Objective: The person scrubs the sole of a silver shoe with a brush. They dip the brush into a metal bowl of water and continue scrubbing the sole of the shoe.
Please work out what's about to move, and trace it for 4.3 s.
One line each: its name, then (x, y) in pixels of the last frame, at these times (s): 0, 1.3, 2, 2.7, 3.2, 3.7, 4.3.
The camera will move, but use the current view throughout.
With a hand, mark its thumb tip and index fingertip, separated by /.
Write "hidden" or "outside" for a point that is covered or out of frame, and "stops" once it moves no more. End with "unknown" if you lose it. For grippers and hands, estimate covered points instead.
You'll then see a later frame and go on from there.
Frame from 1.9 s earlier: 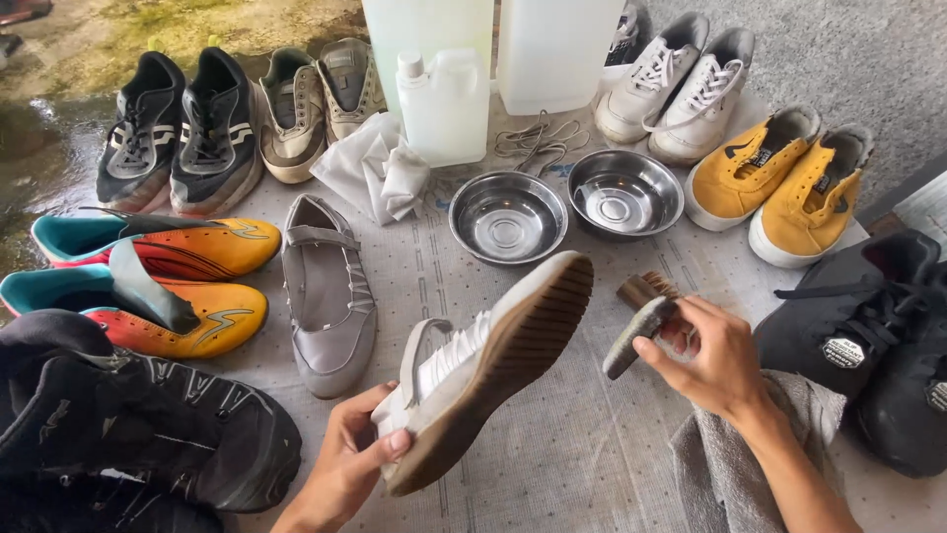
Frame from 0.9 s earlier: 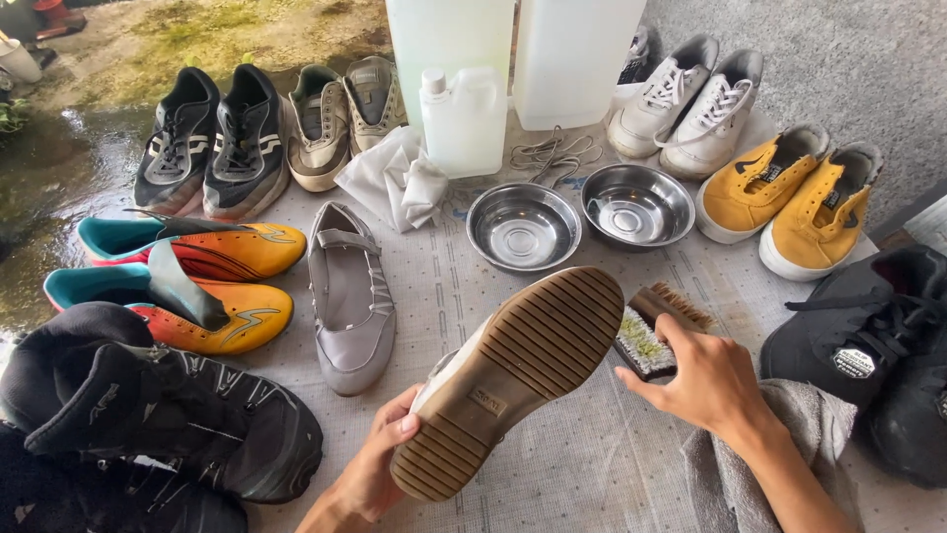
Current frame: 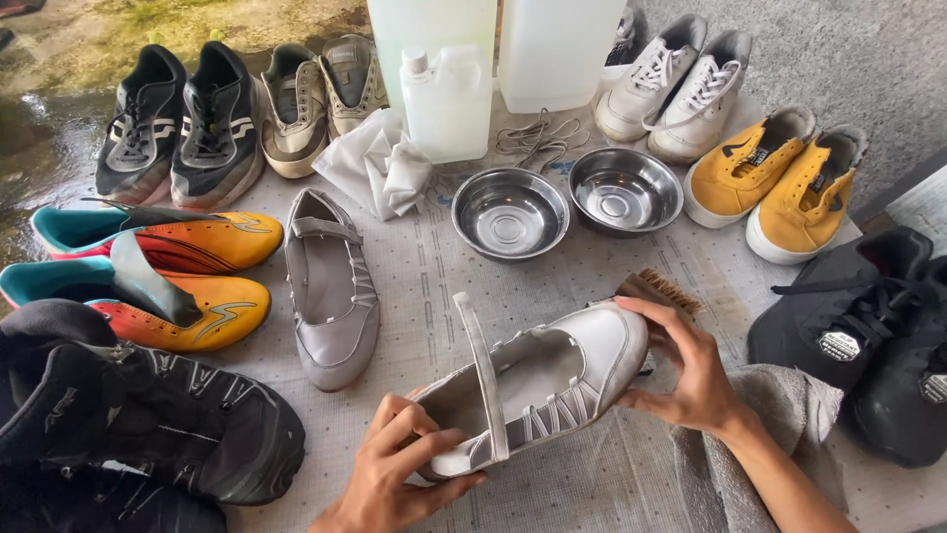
silver strap shoe with brown sole: (521, 392) (513, 403) (519, 386) (513, 379) (510, 375) (511, 382) (527, 376)
left hand: (483, 478)/(462, 438) (427, 470)/(464, 460) (447, 457)/(489, 456) (427, 420)/(480, 431) (420, 420)/(485, 443) (410, 424)/(467, 412) (463, 438)/(459, 373)
right hand: (614, 400)/(625, 304) (626, 388)/(663, 370) (597, 387)/(631, 320) (596, 409)/(627, 317) (591, 399)/(623, 316) (606, 412)/(614, 320) (626, 350)/(622, 320)

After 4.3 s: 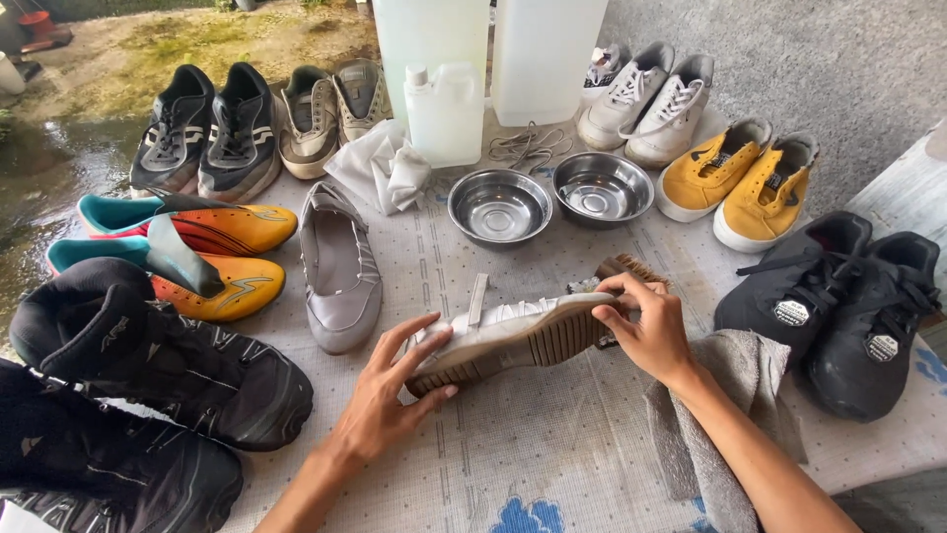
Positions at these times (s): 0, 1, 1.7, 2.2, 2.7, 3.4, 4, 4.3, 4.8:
silver strap shoe with brown sole: (511, 338) (534, 356) (492, 368) (514, 372) (504, 372) stops
black scrub brush with white bristles: (595, 308) (595, 308) (595, 308) (595, 308) (596, 309) (622, 211) (580, 190) (588, 191) (580, 188)
left hand: (454, 393)/(450, 331) (471, 461)/(493, 357) (475, 390)/(476, 383) (497, 411)/(478, 351) (483, 406)/(470, 350) (483, 405)/(473, 343) stops
right hand: (597, 312)/(597, 293) (604, 339)/(625, 257) (557, 350)/(544, 300) (552, 384)/(540, 319) (582, 339)/(601, 292) (634, 214)/(654, 181) (584, 189)/(590, 168) (585, 181)/(595, 162) (587, 194)/(596, 175)

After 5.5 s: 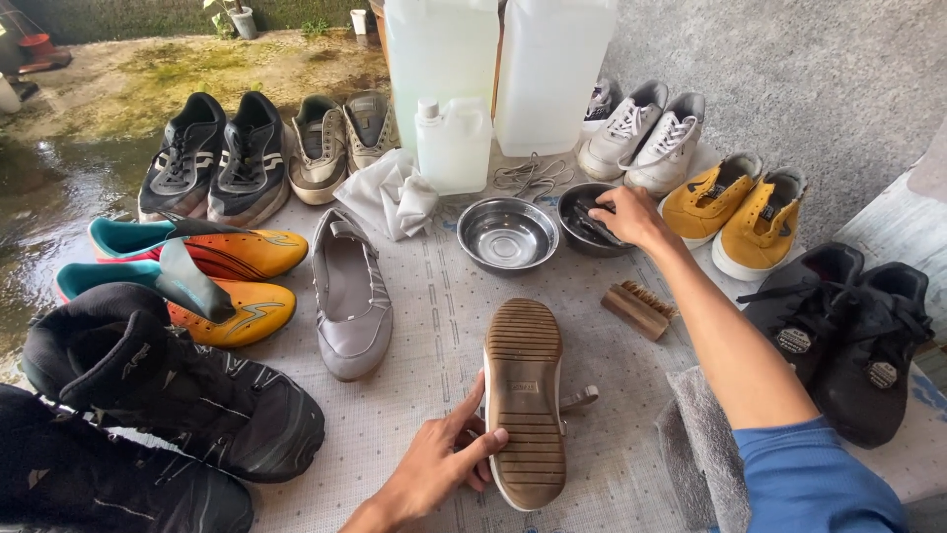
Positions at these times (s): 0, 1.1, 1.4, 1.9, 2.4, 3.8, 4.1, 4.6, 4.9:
black scrub brush with white bristles: (595, 221) (599, 197) (601, 200) (596, 206) (590, 214) (603, 191) stops
right hand: (591, 213)/(598, 198) (595, 204)/(599, 181) (593, 210)/(598, 180) (591, 216)/(593, 192) (588, 223)/(589, 204) (592, 204)/(601, 169) stops

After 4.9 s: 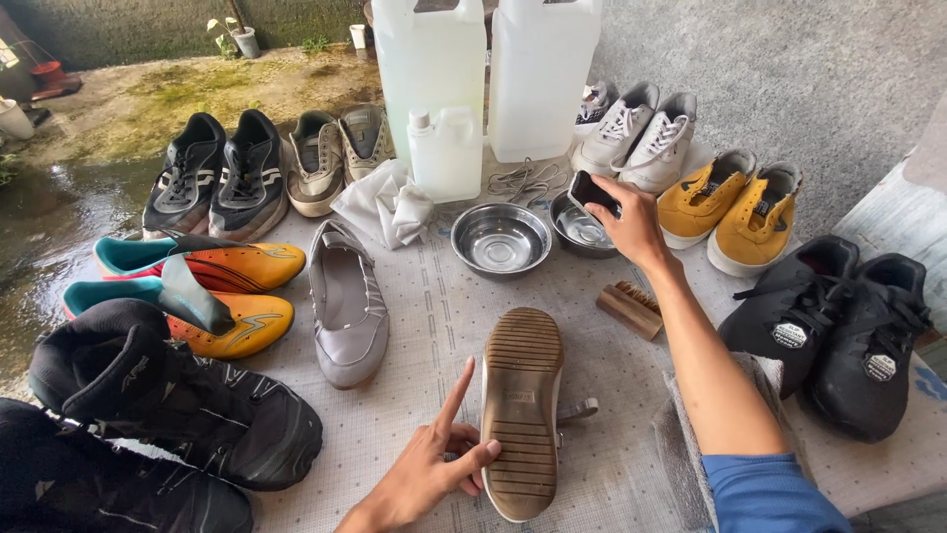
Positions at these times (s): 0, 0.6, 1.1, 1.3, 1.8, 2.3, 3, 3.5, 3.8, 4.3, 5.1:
black scrub brush with white bristles: (593, 194) (595, 194) (594, 195) (592, 196) (595, 195) (596, 195) (609, 192) (626, 166) (613, 169) (602, 195) (601, 205)
left hand: (498, 445)/(476, 360) (498, 447)/(480, 362) (497, 448)/(483, 368) (498, 449)/(489, 370) stops
right hand: (587, 206)/(593, 174) (586, 206)/(594, 173) (585, 207)/(592, 174) (582, 208)/(589, 173) (585, 207)/(590, 170) (584, 207)/(591, 174) (607, 186)/(612, 164) (621, 168)/(629, 144) (614, 184)/(614, 153) (601, 202)/(599, 176) (598, 206)/(599, 178)

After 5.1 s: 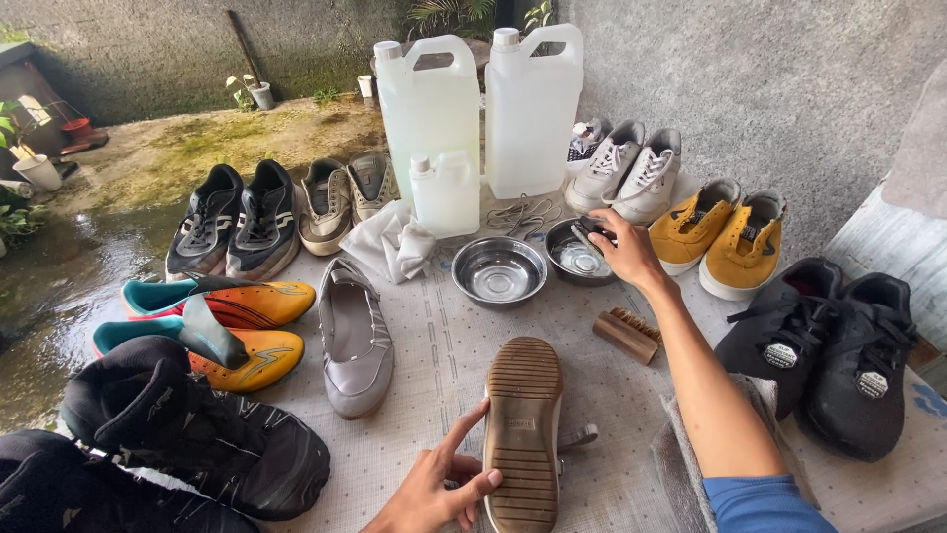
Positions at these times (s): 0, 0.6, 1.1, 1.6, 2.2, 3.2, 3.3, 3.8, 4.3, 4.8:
black scrub brush with white bristles: (592, 237) (593, 226) (599, 231) (597, 228) (595, 219) (589, 223) (598, 206) (597, 215) (597, 234) (598, 236)
left hand: (500, 477)/(492, 403) (499, 477)/(492, 403) (501, 483)/(495, 405) (504, 485)/(494, 406) (508, 485)/(497, 406) (508, 486)/(497, 408) (507, 484)/(498, 407) (505, 485)/(494, 409) (471, 441)/(486, 412) (470, 389)/(548, 371)
right hand: (590, 237)/(589, 212) (589, 234)/(589, 209) (593, 233)/(597, 206) (587, 232)/(602, 204) (591, 228)/(590, 201) (592, 237)/(585, 209) (598, 218)/(593, 193) (601, 226)/(593, 202) (595, 240)/(591, 220) (596, 236)/(586, 222)

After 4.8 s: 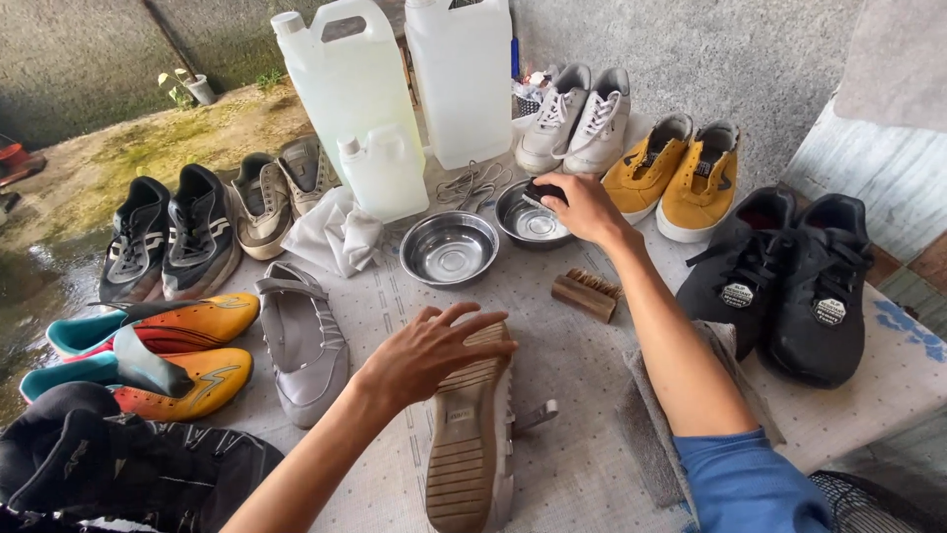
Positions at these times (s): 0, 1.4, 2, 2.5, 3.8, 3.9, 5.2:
black scrub brush with white bristles: (545, 195) (528, 199) (524, 193) (524, 194) (527, 157) (527, 185) (540, 187)
left hand: (428, 376)/(505, 347) (511, 465)/(423, 466) (523, 493)/(426, 405) (465, 465)/(458, 397) (480, 483)/(445, 382) (480, 483)/(447, 382) (477, 495)/(452, 381)
right hand: (542, 196)/(530, 183) (531, 205)/(521, 183) (533, 201)/(521, 176) (529, 202)/(518, 179) (536, 170)/(523, 143) (527, 191)/(512, 176) (544, 179)/(535, 152)

